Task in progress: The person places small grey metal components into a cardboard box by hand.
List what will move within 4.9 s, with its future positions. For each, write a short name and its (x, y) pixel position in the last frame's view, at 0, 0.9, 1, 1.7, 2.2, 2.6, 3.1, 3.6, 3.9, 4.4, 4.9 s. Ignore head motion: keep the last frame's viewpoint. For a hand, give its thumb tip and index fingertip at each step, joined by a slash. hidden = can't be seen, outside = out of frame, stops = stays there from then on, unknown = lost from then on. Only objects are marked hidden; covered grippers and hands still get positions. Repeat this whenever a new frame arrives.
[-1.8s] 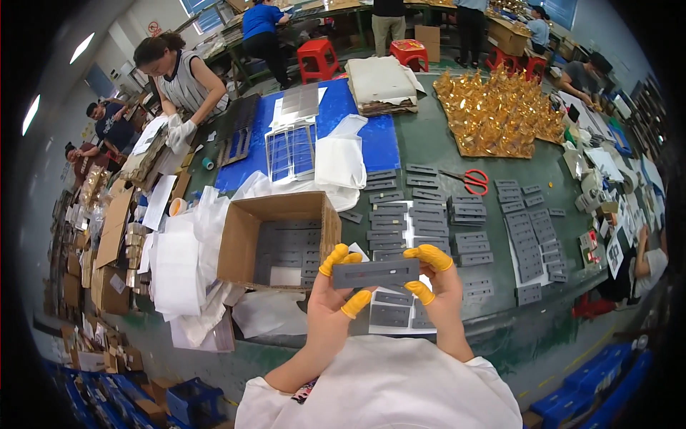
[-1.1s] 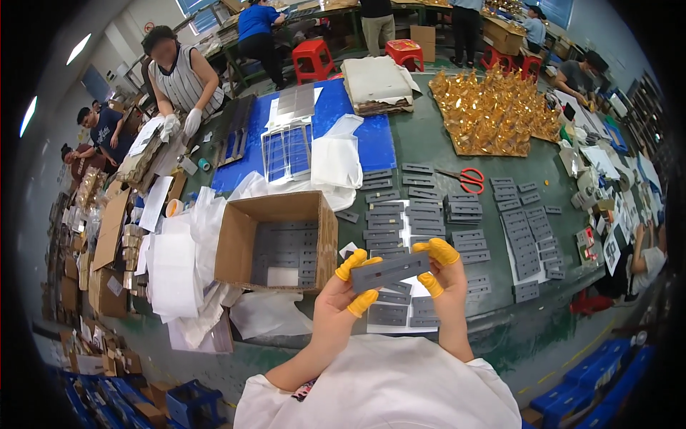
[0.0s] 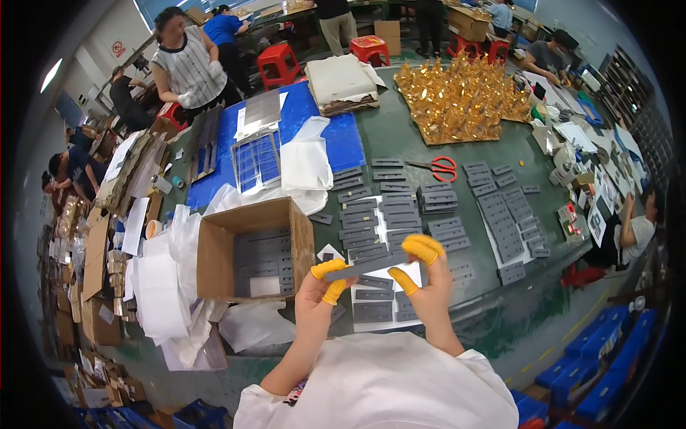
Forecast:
grey slotted metal plate: (367, 266) (390, 272) (391, 272) (395, 275) (394, 259) (398, 253) (435, 276) (520, 263) (515, 267) stops
left hand: (343, 282)/(342, 263) (370, 293)/(366, 272) (370, 293)/(366, 273) (372, 289)/(369, 272) (373, 270)/(371, 254) (380, 264)/(381, 249) (392, 283)/(403, 271) (350, 288)/(355, 276) (316, 279)/(321, 266) (291, 279)/(298, 264) (266, 271)/(256, 257)
right hand: (397, 270)/(407, 247) (407, 272)/(400, 260) (407, 272)/(401, 259) (412, 283)/(412, 258) (410, 267)/(412, 247) (416, 260)/(420, 240) (427, 299)/(427, 272) (522, 277)/(523, 264) (520, 279)/(518, 267) (518, 275)/(515, 263) (524, 275)/(530, 260)

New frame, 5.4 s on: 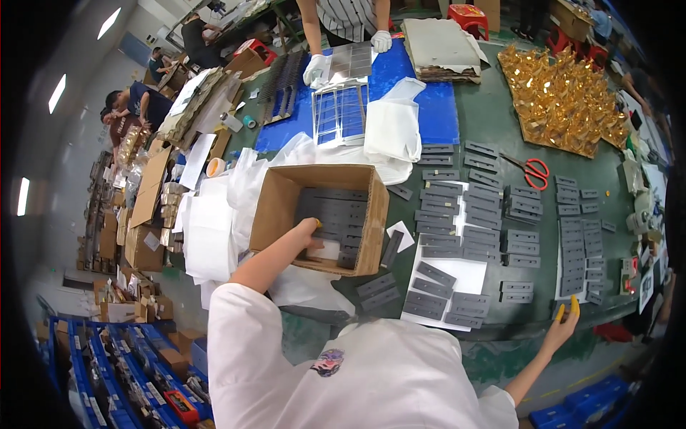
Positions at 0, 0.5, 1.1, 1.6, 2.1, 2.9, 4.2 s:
grey slotted metal plate: hidden hidden (320, 231) (393, 243) (442, 278) (456, 280) (522, 289)
left hand: (320, 223)/(320, 227) (313, 225)/(310, 228) (311, 215)/(311, 213) (372, 242)/(369, 215) (415, 292)/(407, 247) (428, 298)/(419, 241) (347, 244)/(347, 235)
right hand: (563, 308)/(573, 300) (547, 295)/(554, 284) (537, 293)/(543, 283) (445, 276)/(462, 248) (454, 297)/(485, 253) unknown

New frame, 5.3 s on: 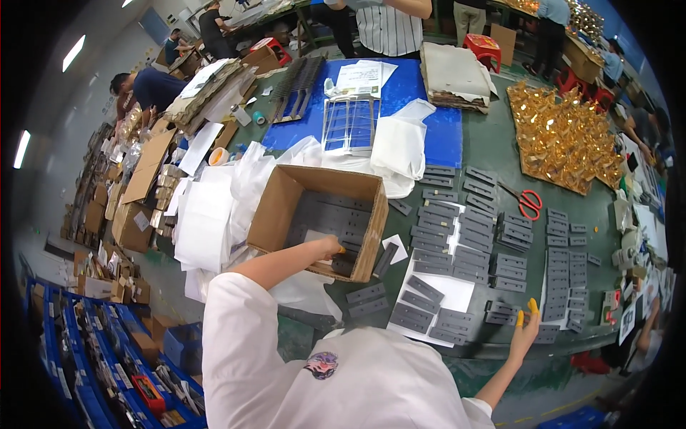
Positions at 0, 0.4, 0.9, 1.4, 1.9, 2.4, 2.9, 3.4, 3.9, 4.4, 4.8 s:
grey slotted metal plate: (343, 255) (343, 248) (375, 237) (388, 240) (387, 243) (403, 286) (431, 309) (446, 313) (452, 314) (481, 316) (479, 319)
left hand: (341, 250)/(337, 246) (330, 233)/(331, 223) (346, 235)/(352, 218) (349, 231)/(367, 226) (337, 228)/(363, 227) (368, 305)/(374, 264) (395, 307)/(401, 281) (408, 306)/(414, 287) (447, 324)/(453, 288) (445, 318)/(451, 301) (444, 324)/(453, 285)
right hand: (523, 314)/(532, 302) (519, 310)/(528, 293) (451, 269)/(468, 245) (414, 266)/(439, 222) (416, 269)/(455, 228) (428, 300)/(472, 262) (456, 314)/(468, 294) (463, 322)/(478, 303) (453, 315)/(461, 302) (474, 323)/(480, 291) (481, 320)/(481, 290)

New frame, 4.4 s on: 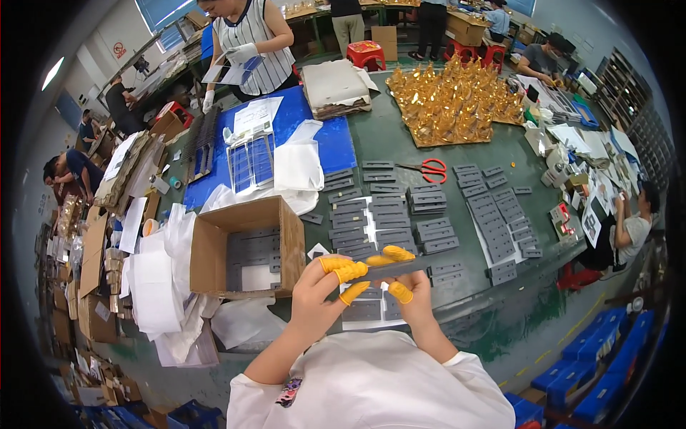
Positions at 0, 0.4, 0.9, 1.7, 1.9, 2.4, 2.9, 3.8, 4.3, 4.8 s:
grey slotted metal plate: (390, 270) (391, 274) (392, 274) (405, 272) (401, 269) (505, 265) (499, 269) stops
grey slotted metal plate: hidden hidden hidden hidden hidden hidden hidden (278, 267) (288, 260) (336, 274)
left hand: (362, 287)/(357, 269) (367, 294)/(354, 255) (359, 291)/(346, 248) (371, 281)/(373, 261) (376, 284)/(376, 264) (328, 277)/(324, 253) (255, 269)/(250, 263) (266, 265)/(271, 259) (269, 270)/(268, 254) (321, 300)/(305, 262)
right hand: (392, 281)/(389, 254) (400, 277)/(391, 253) (400, 288)/(394, 253) (406, 286)/(405, 253) (407, 274)/(407, 257) (507, 249)/(522, 243) (507, 250)/(520, 243) (515, 253)/(524, 247) (370, 260)/(380, 227) (361, 277)/(361, 246)

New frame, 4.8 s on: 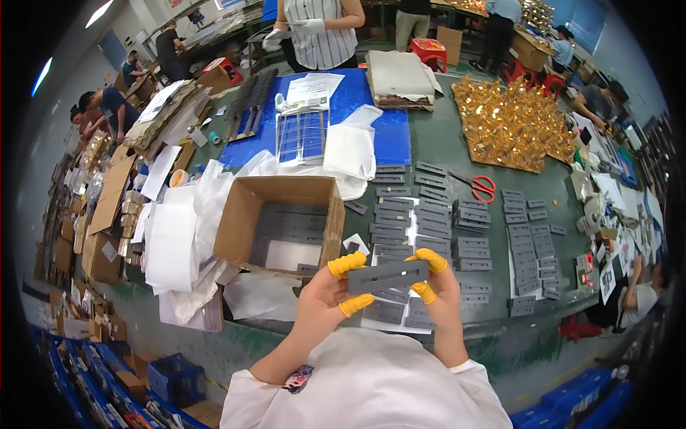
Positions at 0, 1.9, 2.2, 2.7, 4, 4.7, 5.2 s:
grey slotted metal plate: (388, 277) (396, 290) (391, 282) (393, 280) (364, 295) (377, 314) (378, 313)
left hand: (369, 301)/(360, 259) (368, 296)/(370, 277) (361, 289)/(365, 273) (356, 281)/(369, 277) (356, 293)/(348, 283) (363, 337)/(357, 288) (371, 335)/(359, 294)
right hand: (410, 285)/(417, 254) (416, 297)/(424, 278) (415, 291)/(421, 275) (422, 283)/(421, 272) (393, 306)/(391, 290) (407, 317)/(408, 308) (421, 308)/(422, 302)

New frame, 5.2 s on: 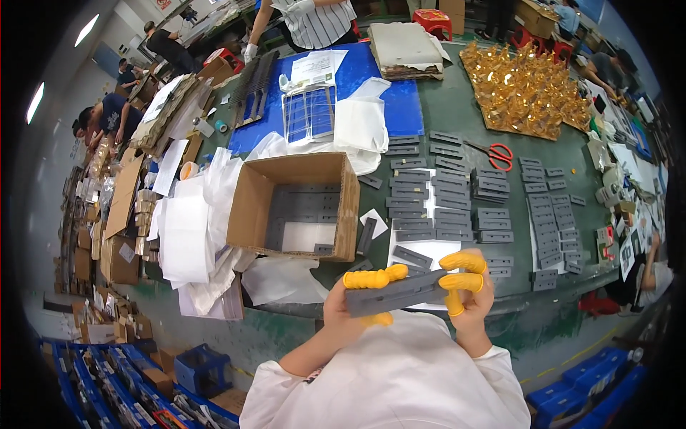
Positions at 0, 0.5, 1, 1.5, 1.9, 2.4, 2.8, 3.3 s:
grey slotted metal plate: (397, 293) (399, 286) (391, 276) (398, 276) (382, 271) (373, 239) (377, 210) (361, 221)
red-handled scissors: (492, 153) (492, 153) (492, 153) (492, 153) (492, 153) (485, 151) (492, 148) (461, 237)
left hand: (391, 317)/(375, 272) (391, 306)/(375, 267) (382, 293)/(367, 261) (394, 296)/(378, 256) (378, 288)/(361, 254) (370, 249)/(352, 224) (372, 224)/(350, 198) (364, 245)/(340, 215)
right hand: (442, 285)/(443, 278) (448, 279)/(454, 264) (427, 289)/(452, 241) (420, 291)/(444, 241) (434, 253)/(433, 225) (490, 156)/(492, 148) (497, 152)/(503, 144) (474, 269)/(479, 231)

